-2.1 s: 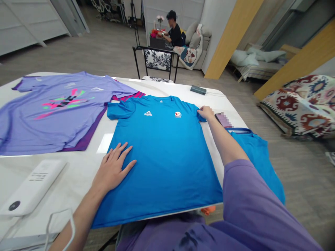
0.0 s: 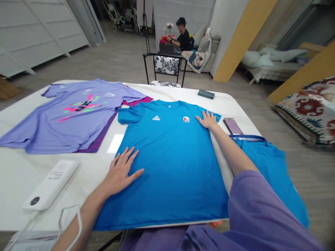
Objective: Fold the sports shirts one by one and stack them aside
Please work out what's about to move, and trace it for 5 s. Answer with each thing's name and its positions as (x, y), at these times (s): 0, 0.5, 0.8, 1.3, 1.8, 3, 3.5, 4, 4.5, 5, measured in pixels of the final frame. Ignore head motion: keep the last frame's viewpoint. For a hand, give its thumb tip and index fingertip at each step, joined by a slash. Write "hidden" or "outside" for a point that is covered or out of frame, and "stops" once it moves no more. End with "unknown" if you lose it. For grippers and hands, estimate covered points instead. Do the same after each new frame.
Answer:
bright blue sports shirt: (169, 157) (169, 157) (169, 157) (169, 157) (162, 156) (183, 155) (184, 152) (177, 148) (176, 147) (174, 145)
left hand: (141, 168)/(139, 151) (135, 113)/(134, 109) (139, 113)/(129, 109) (134, 139)/(121, 129) (101, 205)/(97, 210) (180, 226)/(178, 218) (172, 194)/(174, 171) (167, 197)/(167, 173) stops
right hand: (196, 116)/(203, 111) (192, 119)/(199, 114) (194, 117)/(202, 113) (191, 118)/(197, 109) (125, 115)/(131, 113) (190, 107)/(191, 105) (171, 101)/(170, 102) (156, 100)/(159, 100) (157, 100)/(162, 102) (157, 96)/(159, 96)

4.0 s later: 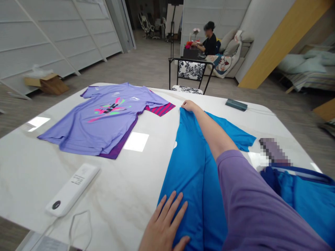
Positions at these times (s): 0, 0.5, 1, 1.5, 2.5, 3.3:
bright blue sports shirt: (199, 167) (198, 167) (195, 163) (194, 164) (197, 174) (195, 177)
left hand: (185, 236)/(189, 203) (185, 236)/(188, 203) (186, 236)/(189, 202) (185, 233)/(189, 202) outside outside
right hand: (178, 109)/(182, 108) (180, 109)/(184, 110) (180, 104)/(182, 104) (180, 105)/(181, 102) (242, 135)/(244, 133) (214, 110)/(216, 101)

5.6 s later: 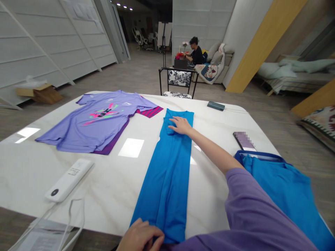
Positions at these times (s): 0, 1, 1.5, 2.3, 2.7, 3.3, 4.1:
bright blue sports shirt: (170, 162) (172, 160) (167, 221) (176, 168) (176, 166) (171, 165) (334, 242)
left hand: (158, 241)/(163, 241) (129, 245)/(142, 237) outside (166, 144)/(164, 135) (167, 149)/(166, 142) (166, 139)/(162, 137) outside
right hand: (169, 126)/(170, 120) (181, 241)/(163, 230) outside (181, 140)/(183, 132) (183, 148)/(189, 140) (187, 143)/(189, 141) outside

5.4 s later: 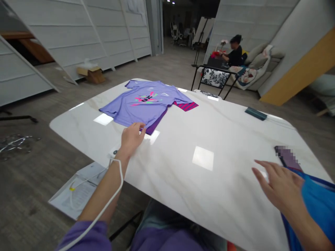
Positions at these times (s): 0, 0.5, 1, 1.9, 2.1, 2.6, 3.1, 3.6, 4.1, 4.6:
lavender printed sports shirt: (144, 102) (139, 100) (141, 103) (154, 106) (171, 117) (224, 172) (221, 176) (223, 180) (224, 182) (219, 178)
left hand: (145, 130)/(145, 127) (143, 127)/(143, 126) (142, 124)/(142, 126) (153, 124)/(153, 124) (184, 151)/(184, 153) (242, 238)/(237, 221) (156, 196)/(160, 186) (150, 191)/(149, 187) (140, 190)/(143, 185) (141, 198)/(144, 196)

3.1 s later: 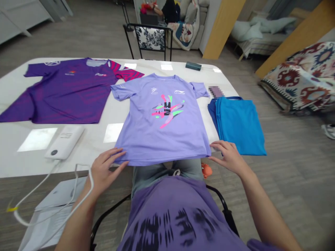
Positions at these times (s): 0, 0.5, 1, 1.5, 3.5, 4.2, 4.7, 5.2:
lavender printed sports shirt: (165, 117) (165, 117) (166, 118) (165, 119) (171, 122) (169, 119) (182, 119) (175, 124)
left hand: (125, 162)/(126, 154) (117, 162)/(116, 160) (107, 167)/(107, 162) (111, 172)/(113, 169) (115, 156)/(111, 160) (124, 153)/(123, 151) (179, 150)/(179, 142) (166, 138)/(162, 124)
right hand: (209, 156)/(210, 146) (218, 152)/(218, 152) (224, 155)/(222, 150) (220, 159)/(216, 155) (105, 95)/(112, 92) (122, 66)/(128, 69) unknown

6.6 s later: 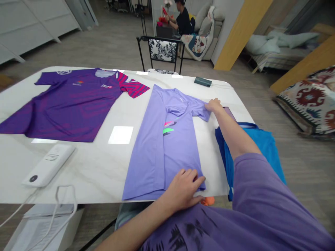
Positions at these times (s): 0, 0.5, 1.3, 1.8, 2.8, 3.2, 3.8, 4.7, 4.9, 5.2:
lavender printed sports shirt: (166, 138) (168, 137) (157, 141) (158, 139) stops
left hand: (203, 198)/(204, 182) (198, 195)/(201, 190) (143, 189)/(147, 181) (155, 187)/(161, 166) (156, 188)/(159, 165) (156, 188)/(158, 165) (156, 190)/(159, 167) (152, 172)/(150, 172) (150, 172)/(149, 175) (153, 175)/(150, 178)
right hand: (205, 105)/(211, 102) (206, 98)/(207, 96) (152, 89)/(156, 85) (172, 99)/(176, 94) (158, 109)/(162, 97) (162, 108)/(165, 98) (159, 103)/(161, 98) (168, 119)/(169, 115) (170, 119)/(170, 114) (172, 120)/(170, 113)

